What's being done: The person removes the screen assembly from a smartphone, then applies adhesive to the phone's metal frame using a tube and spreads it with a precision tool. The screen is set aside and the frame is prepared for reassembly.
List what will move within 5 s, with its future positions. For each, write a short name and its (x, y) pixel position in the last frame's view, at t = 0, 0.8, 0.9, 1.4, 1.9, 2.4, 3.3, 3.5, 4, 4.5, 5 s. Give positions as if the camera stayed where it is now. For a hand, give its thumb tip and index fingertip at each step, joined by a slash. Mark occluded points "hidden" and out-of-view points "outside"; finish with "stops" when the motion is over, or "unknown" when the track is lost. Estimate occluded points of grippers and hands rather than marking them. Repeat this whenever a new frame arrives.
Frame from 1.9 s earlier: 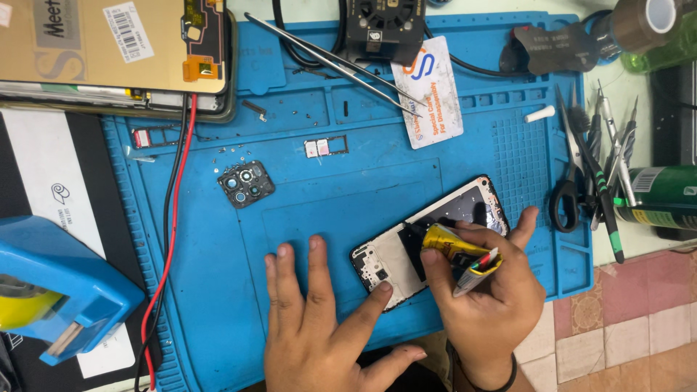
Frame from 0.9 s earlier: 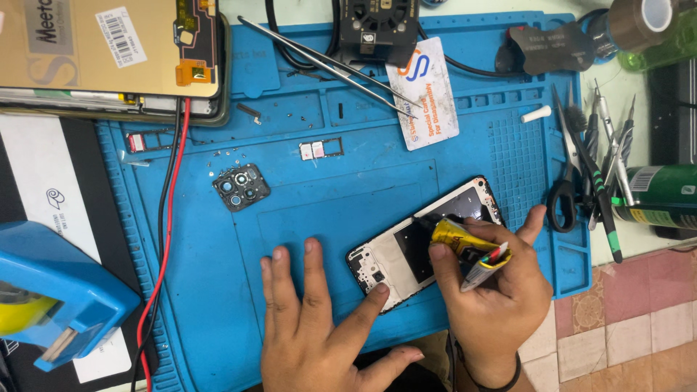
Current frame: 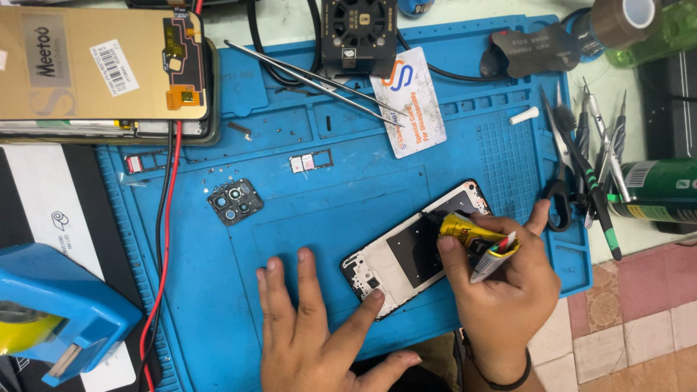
yellow adhesive tube: (475, 240) (481, 242) (478, 245) (484, 244) (485, 243) (484, 242) (486, 238) (490, 235) (487, 235) (487, 233) (491, 228)
smartphone metal frame: (418, 247) (414, 253) (414, 254) (413, 255) (412, 256) (411, 255) (409, 255) stops
right hand: (448, 235)/(480, 223) (451, 238)/(485, 223) (449, 241)/(484, 226) (450, 243)/(485, 227) (453, 240)/(488, 226) (454, 237)/(488, 223) (459, 232)/(492, 218) (461, 230)/(492, 220) (461, 228)/(495, 216) (461, 227)/(495, 216) (464, 223)/(499, 213)

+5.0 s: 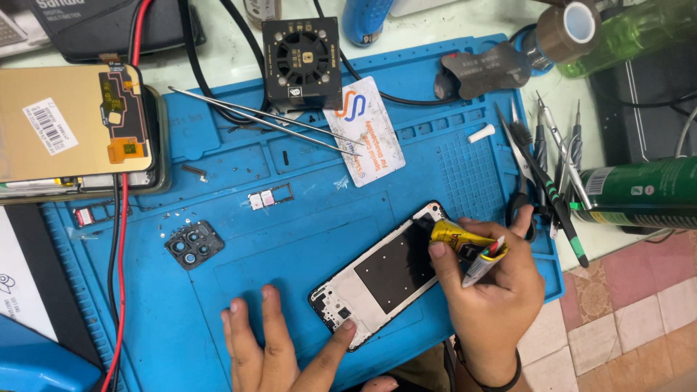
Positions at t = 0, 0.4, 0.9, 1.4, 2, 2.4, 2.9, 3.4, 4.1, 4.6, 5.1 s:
yellow adhesive tube: (465, 242) (475, 236) (467, 241) (479, 234) (481, 232) (563, 237) outside outside outside outside outside
small white tube cap: (481, 133) (481, 133) (481, 133) (481, 133) (481, 133) (481, 133) (481, 133) (465, 116) outside outside outside
right hand: (439, 238)/(472, 227) (444, 235)/(478, 223) (439, 238)/(471, 227) (448, 234)/(482, 221) (451, 229)/(485, 221) (529, 235)/(562, 225) outside/(352, 348) (465, 117)/(462, 106) outside/(391, 368) outside/(405, 376) outside

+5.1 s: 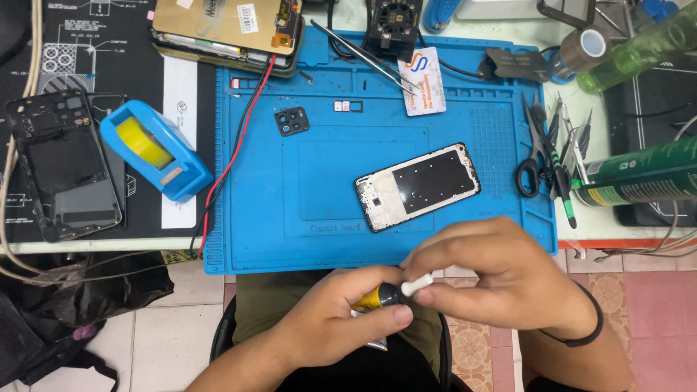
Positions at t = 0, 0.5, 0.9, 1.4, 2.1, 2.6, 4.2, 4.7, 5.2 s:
yellow adhesive tube: (372, 305) (406, 298) (516, 58) (498, 59) stops
small white tube cap: (417, 285) (439, 291) (553, 67) (538, 62) stops
silver precision knife: (573, 142) (573, 142) (573, 142) (573, 142) (573, 142) (573, 142) (575, 113) (587, 82) (602, 44)
left hand: (406, 317)/(415, 298) (435, 340)/(411, 249) (355, 267)/(333, 211) (309, 237)/(296, 192) (302, 336)/(271, 326) (248, 272)/(246, 226) unknown
right hand: (425, 295)/(418, 275) (447, 292)/(458, 291) (565, 59)/(549, 81) (501, 116)/(507, 129) (479, 246)/(469, 242) (526, 229)/(515, 211) (581, 115)/(579, 112) (559, 106)/(568, 96) (590, 68)/(603, 53)

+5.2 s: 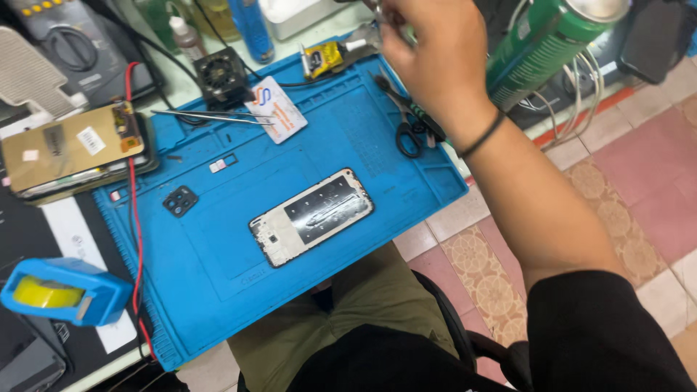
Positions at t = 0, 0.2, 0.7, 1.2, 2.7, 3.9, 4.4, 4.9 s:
silver precision knife: (381, 13) (368, 173) (347, 265) (371, 295) (396, 273) (410, 315) (404, 329) (422, 288)
left hand: (84, 328)/outside (218, 271)/(103, 249) (325, 265)/(259, 231) (344, 273)/(298, 244) (386, 292)/(353, 280) (388, 320)/(360, 293) (374, 340)/(341, 317) (312, 354)/(292, 336)
right hand: (393, 32)/(390, 17) (362, 167)/(365, 142) (353, 280)/(350, 253) (371, 292)/(366, 266) (404, 280)/(401, 263) (408, 294)/(403, 281) (393, 303)/(378, 290) (413, 263)/(400, 261)

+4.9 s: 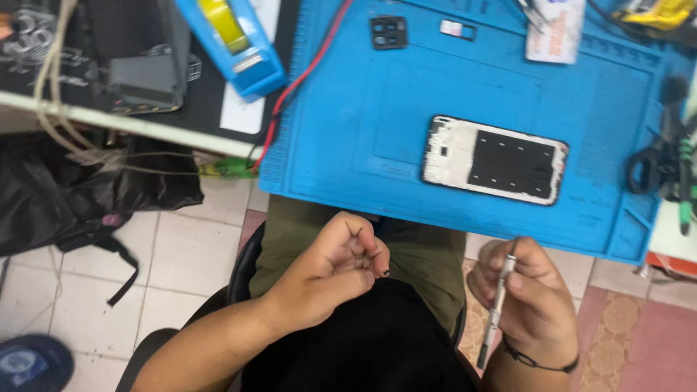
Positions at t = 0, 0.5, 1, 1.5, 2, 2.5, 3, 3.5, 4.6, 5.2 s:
silver precision knife: (498, 303) (592, 238) (582, 247) (570, 257) (443, 256) (418, 311) (631, 291) (583, 269) (585, 255) (566, 256)
smartphone metal frame: (494, 160) (494, 160) (494, 160) (494, 160) (494, 160) (494, 160) (494, 160) (478, 175) (474, 180) (470, 181)
left hand: (374, 277)/(370, 250) (264, 232)/(261, 229) (276, 160)/(275, 158) (288, 198)/(283, 191) (433, 264)/(430, 226) (403, 312)/(409, 295) (498, 322)/(497, 241) (522, 290)/(520, 193) (512, 290)/(519, 198) (500, 291)/(517, 198)
right hand: (516, 278)/(501, 265) (601, 231)/(581, 224) (624, 201)/(605, 194) (590, 250)/(571, 234) (439, 269)/(437, 254) (425, 322)/(412, 311) (620, 280)/(610, 268) (576, 239)/(590, 247) (573, 227)/(586, 235) (556, 230)/(573, 236)

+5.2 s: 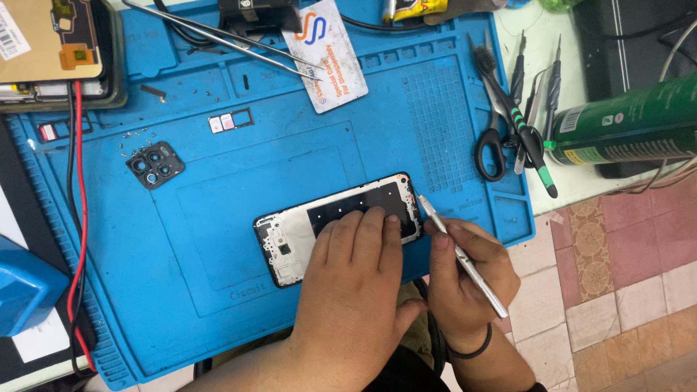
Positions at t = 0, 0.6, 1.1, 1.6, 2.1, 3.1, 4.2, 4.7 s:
silver precision knife: (461, 253) (460, 253) (491, 192) (494, 159) (474, 159) (499, 162) (482, 164) (454, 163)
right hand: (442, 230)/(458, 229) (444, 231)/(459, 230) (468, 186)/(479, 180) (474, 157)/(478, 152) (450, 165)/(451, 156) (485, 162)/(484, 158) (465, 165)/(466, 159) (429, 174)/(427, 162)

